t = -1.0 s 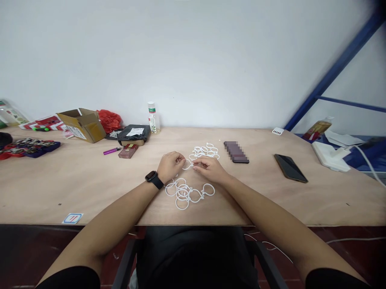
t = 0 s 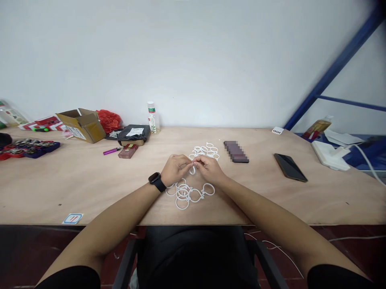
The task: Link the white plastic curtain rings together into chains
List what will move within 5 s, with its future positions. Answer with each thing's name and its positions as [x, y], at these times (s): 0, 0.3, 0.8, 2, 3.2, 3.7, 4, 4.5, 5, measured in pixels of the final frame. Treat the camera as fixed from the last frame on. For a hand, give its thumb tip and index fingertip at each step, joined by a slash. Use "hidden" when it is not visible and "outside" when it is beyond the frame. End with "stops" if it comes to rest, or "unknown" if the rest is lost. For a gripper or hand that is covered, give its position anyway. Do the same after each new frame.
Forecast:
white plastic curtain ring: [192, 169] [191, 166] [186, 158] stops
white plastic curtain ring: [209, 189] [209, 189] [209, 189] [194, 168] [199, 161] hidden hidden hidden hidden
white plastic curtain ring: hidden hidden hidden hidden [175, 175] [190, 170] stops
left hand: [194, 164]/[194, 167] [191, 161]/[191, 163] [185, 158]/[186, 151] [192, 167]/[193, 166] [175, 171]/[176, 172] [189, 165]/[190, 166] [189, 165]/[190, 165] [192, 167]/[191, 166] [192, 168]/[190, 169]
right hand: [195, 162]/[192, 163] [195, 162]/[191, 159] [206, 189]/[201, 183] [193, 165]/[193, 166] [197, 164]/[193, 159] [195, 166]/[191, 166] [194, 166]/[192, 166] [196, 165]/[192, 165] [196, 166]/[193, 169]

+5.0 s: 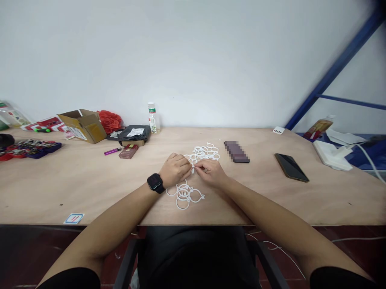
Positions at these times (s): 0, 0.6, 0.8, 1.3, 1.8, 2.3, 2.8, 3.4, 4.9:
white plastic curtain ring: [193, 169] [201, 157] hidden hidden hidden hidden hidden hidden hidden
white plastic curtain ring: [170, 181] [170, 181] [172, 180] [190, 169] [191, 170] [192, 164] [198, 160] hidden hidden
white plastic curtain ring: [172, 189] [172, 189] [172, 189] [172, 189] [172, 189] [172, 189] [173, 189] [186, 171] [197, 161]
white plastic curtain ring: [182, 184] [182, 184] [182, 184] [182, 184] [182, 184] [182, 184] [182, 184] [182, 184] [189, 179]
left hand: [192, 169]/[190, 169] [176, 165]/[179, 164] [173, 175]/[174, 174] [189, 166]/[190, 166] [192, 168]/[190, 169] [191, 167]/[193, 161] [178, 188]/[182, 176] [189, 167]/[188, 168] [190, 176]/[190, 175]
right hand: [196, 167]/[193, 169] [204, 156]/[199, 152] [204, 157]/[199, 151] [194, 165]/[190, 164] [194, 166]/[192, 167] [197, 162]/[193, 161] [204, 157]/[200, 154] [192, 169]/[188, 167] [202, 156]/[200, 153]

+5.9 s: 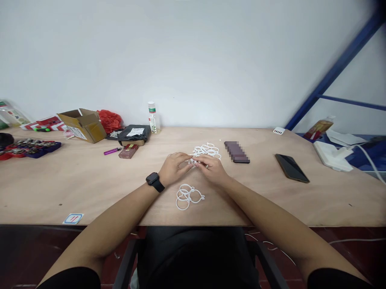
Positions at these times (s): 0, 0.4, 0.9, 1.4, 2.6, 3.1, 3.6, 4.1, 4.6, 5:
white plastic curtain ring: [195, 196] [195, 196] [195, 196] [195, 188] [194, 166] [195, 167] [197, 162] hidden hidden hidden
white plastic curtain ring: [186, 189] [186, 189] [186, 189] hidden hidden hidden [180, 177] [184, 174] [188, 170] [191, 165]
left hand: [193, 165]/[194, 158] [193, 166]/[194, 164] [194, 172]/[196, 164] [199, 195]/[202, 185] [194, 167]/[193, 167] [193, 166]/[194, 162] [182, 174]/[184, 174] [188, 173]/[188, 174] [192, 168]/[193, 169] [191, 165]/[192, 162]
right hand: [196, 163]/[191, 159] [195, 165]/[192, 164] [202, 157]/[198, 157] [203, 156]/[200, 155] [196, 165]/[192, 165] [198, 163]/[193, 163] [202, 156]/[199, 155] [191, 174]/[189, 173] [193, 167]/[191, 168] [197, 162]/[194, 164]

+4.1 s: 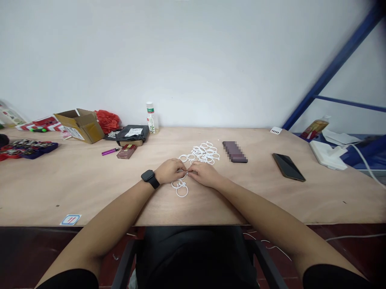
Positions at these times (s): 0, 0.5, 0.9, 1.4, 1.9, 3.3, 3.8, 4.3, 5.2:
white plastic curtain ring: [182, 191] [182, 191] [182, 191] [182, 191] [182, 191] [182, 191] [182, 191] [192, 175] [192, 171]
white plastic curtain ring: [176, 184] [176, 184] [176, 184] [181, 183] [183, 181] [189, 173] [202, 162] hidden hidden
white plastic curtain ring: [183, 174] [187, 170] [189, 165] [194, 163] hidden hidden hidden hidden hidden
left hand: [186, 173]/[186, 173] [190, 168]/[191, 169] [190, 165]/[191, 162] [183, 181]/[185, 182] [186, 175]/[186, 178] [192, 168]/[191, 171] [192, 176]/[191, 168] [190, 177]/[191, 172] [191, 171]/[193, 161]
right hand: [189, 173]/[187, 173] [192, 167]/[190, 168] [195, 162]/[192, 163] [199, 159]/[198, 159] [190, 180]/[189, 178] [190, 166]/[190, 166] [203, 153]/[201, 152] [195, 164]/[192, 163] [192, 168]/[190, 170]

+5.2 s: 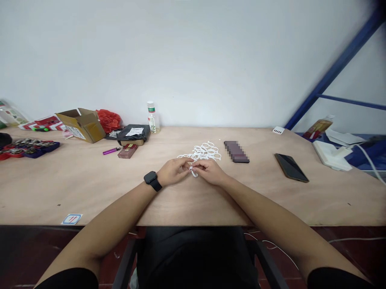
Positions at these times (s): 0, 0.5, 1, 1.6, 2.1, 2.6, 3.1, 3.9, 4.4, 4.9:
white plastic curtain ring: [194, 171] [194, 171] [192, 163] hidden hidden hidden hidden hidden hidden hidden
pile of white curtain rings: [203, 153] [203, 153] [203, 153] [197, 157] [182, 158] [182, 154] [185, 154] [183, 150] stops
white plastic curtain ring: hidden hidden hidden hidden hidden hidden hidden [186, 168] [185, 169] [195, 164]
left hand: [192, 171]/[194, 161] [193, 171]/[196, 164] [190, 166]/[191, 156] [194, 177]/[186, 155] [191, 169]/[179, 148] [186, 163]/[172, 145] [188, 162]/[180, 141] [186, 162]/[188, 159] [182, 166]/[186, 166] [181, 161]/[186, 156]
right hand: [193, 168]/[191, 170] [194, 168]/[192, 172] [195, 163]/[191, 159] [198, 149]/[201, 144] [181, 145]/[178, 145] [194, 164]/[194, 158] [190, 166]/[190, 165] [190, 173]/[186, 174] [186, 176]/[186, 180] [200, 164]/[191, 163]

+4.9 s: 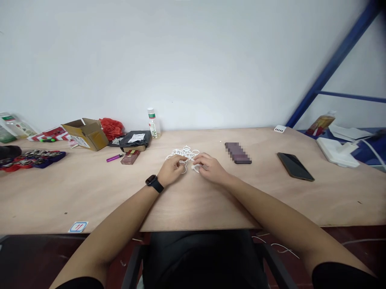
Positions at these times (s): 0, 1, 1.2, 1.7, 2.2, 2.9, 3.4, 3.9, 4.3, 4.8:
white plastic curtain ring: [197, 167] [193, 163] [196, 166] [192, 168] [189, 169] hidden hidden hidden hidden hidden
white plastic curtain ring: hidden hidden hidden hidden hidden [182, 168] [186, 164] [192, 169] stops
left hand: [183, 165]/[188, 160] [189, 168]/[192, 169] [190, 169]/[193, 163] [188, 168]/[191, 164] [185, 168]/[190, 170] [183, 166]/[187, 164] [183, 168]/[186, 167] [189, 172]/[193, 170] [186, 172]/[190, 171] [184, 168]/[190, 167]
right hand: [202, 167]/[192, 166] [194, 166]/[191, 157] [195, 164]/[194, 160] [193, 167]/[192, 166] [191, 171]/[190, 169] [201, 167]/[197, 166] [200, 170]/[197, 166] [195, 168]/[197, 172] [194, 170]/[195, 174] [193, 172]/[194, 175]

